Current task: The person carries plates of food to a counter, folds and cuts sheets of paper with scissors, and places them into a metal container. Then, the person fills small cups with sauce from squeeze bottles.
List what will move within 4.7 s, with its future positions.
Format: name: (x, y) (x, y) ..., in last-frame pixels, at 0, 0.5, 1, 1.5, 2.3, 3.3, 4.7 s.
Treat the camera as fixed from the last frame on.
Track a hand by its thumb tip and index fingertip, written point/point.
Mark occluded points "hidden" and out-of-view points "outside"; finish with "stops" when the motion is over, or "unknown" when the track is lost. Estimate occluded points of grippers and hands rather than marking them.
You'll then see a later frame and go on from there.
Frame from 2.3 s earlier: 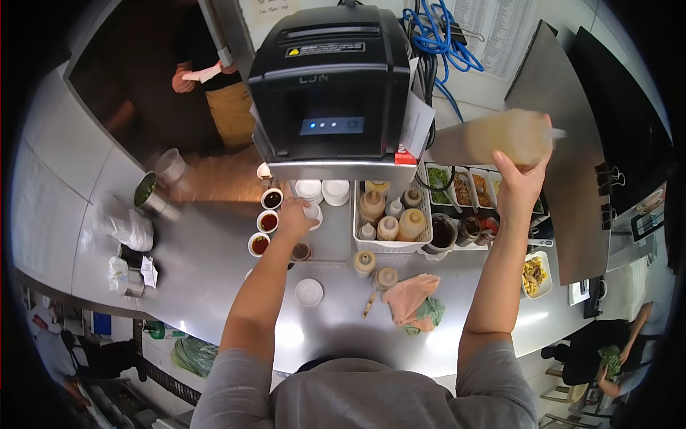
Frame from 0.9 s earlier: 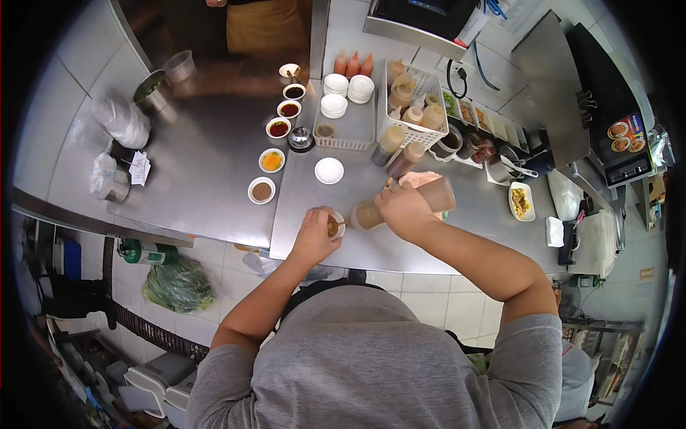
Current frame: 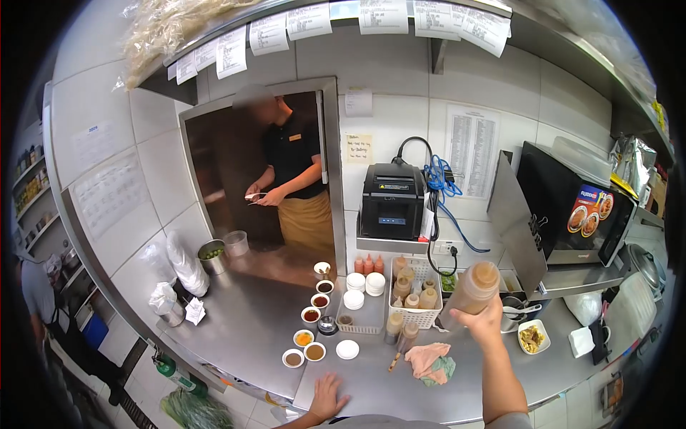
large squeeze bottle of brown sauce: (471, 297) (492, 316) (503, 331) (494, 279) (501, 290) (504, 325) (502, 359)
left hand: (349, 400)/(341, 381) (334, 174)/(325, 139) (327, 36)/(353, 10) (404, 23)/(431, 8) (428, 38)/(449, 19) (404, 146)/(415, 113) (368, 298)/(370, 294)
right hand: (452, 313)/(477, 277) (480, 330)/(497, 302) (491, 343)/(508, 317) (479, 294)/(499, 265) (487, 304)/(508, 278) (491, 337)/(512, 310) (490, 362)/(512, 351)

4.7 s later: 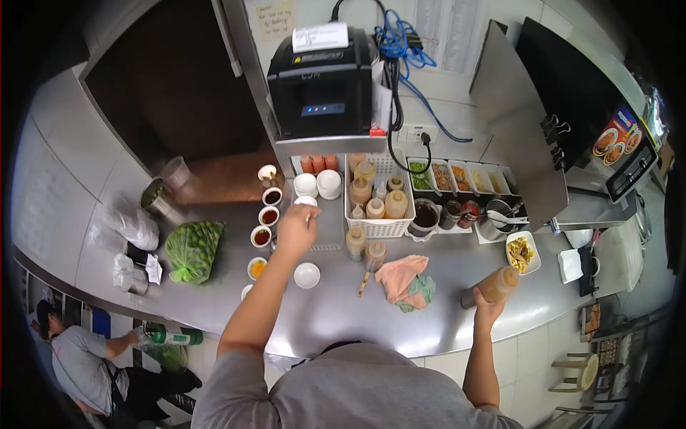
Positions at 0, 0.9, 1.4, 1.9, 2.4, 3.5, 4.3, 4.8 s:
large squeeze bottle of brown sauce: (491, 289) (393, 315) (390, 301) (419, 251) (404, 135) hidden (379, 183) hidden
small clear sauce cup: (305, 207) (337, 313) (337, 314) (309, 310) (278, 308) stops
small white sauce cup: hidden (305, 209) (305, 209) (305, 209) (305, 209) (310, 224) (316, 257) (312, 313)
squeeze bottle of light brown sauce: (360, 191) (360, 191) (360, 191) (360, 191) (360, 191) (334, 196) (344, 227) (370, 194)
left hand: (312, 218)/(315, 213) (340, 327)/(334, 306) (341, 327)/(328, 298) (320, 324)/(294, 297) (311, 261)/(292, 237) (312, 243)/(299, 218) (321, 284)/(303, 251) (319, 331)/(306, 307)
right hand: (476, 291)/(502, 279) (391, 322)/(384, 305) (381, 309)/(376, 301) (413, 276)/(427, 244) (388, 147)/(403, 129) (339, 211)/(329, 177) (353, 233)/(328, 221) (358, 200)/(369, 180)

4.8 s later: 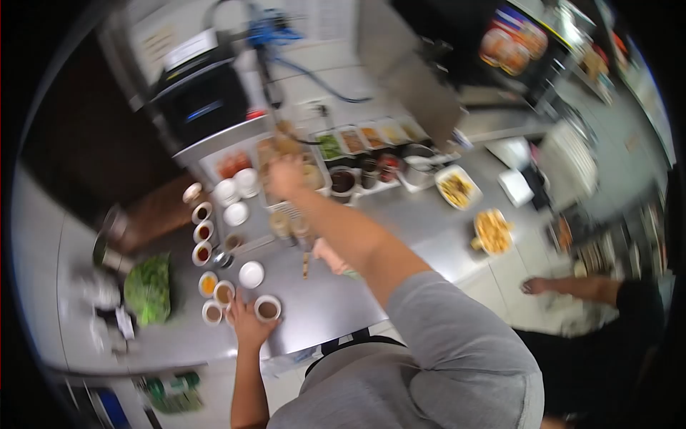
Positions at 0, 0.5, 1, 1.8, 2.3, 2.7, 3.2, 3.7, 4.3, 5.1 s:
squeeze bottle of light brown sauce: (279, 177) (277, 159) hidden hidden hidden hidden hidden hidden hidden hidden
left hand: (278, 323)/(257, 304) (314, 319)/(305, 294) (474, 234)/(464, 234) (534, 203)/(534, 197) (558, 169)/(557, 164) (538, 157)/(534, 158) (541, 239)/(537, 246) (522, 363)/(520, 364) (436, 406)/(433, 408) outside
right hand: (270, 186)/(276, 165) (382, 293)/(384, 275) (503, 308)/(502, 304) (551, 281)/(549, 279) (571, 268)/(569, 267) (553, 280)/(551, 277) (534, 246)/(533, 246) (500, 280)/(497, 278) (453, 380)/(448, 380) (214, 422)/(211, 418)

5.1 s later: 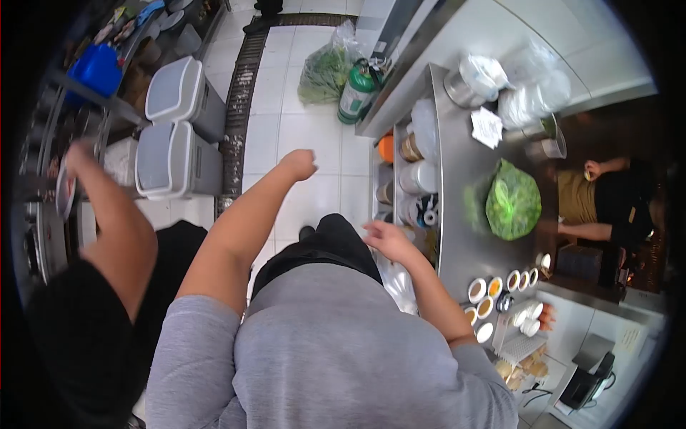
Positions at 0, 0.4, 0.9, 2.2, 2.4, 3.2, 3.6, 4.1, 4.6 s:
left hand: (315, 169)/(309, 163) (254, 135)/(249, 135) (235, 52)/(233, 55) outside outside outside outside outside outside
right hand: (365, 240)/(366, 229) (355, 103)/(356, 105) (299, 13)/(301, 14) outside outside outside outside outside outside

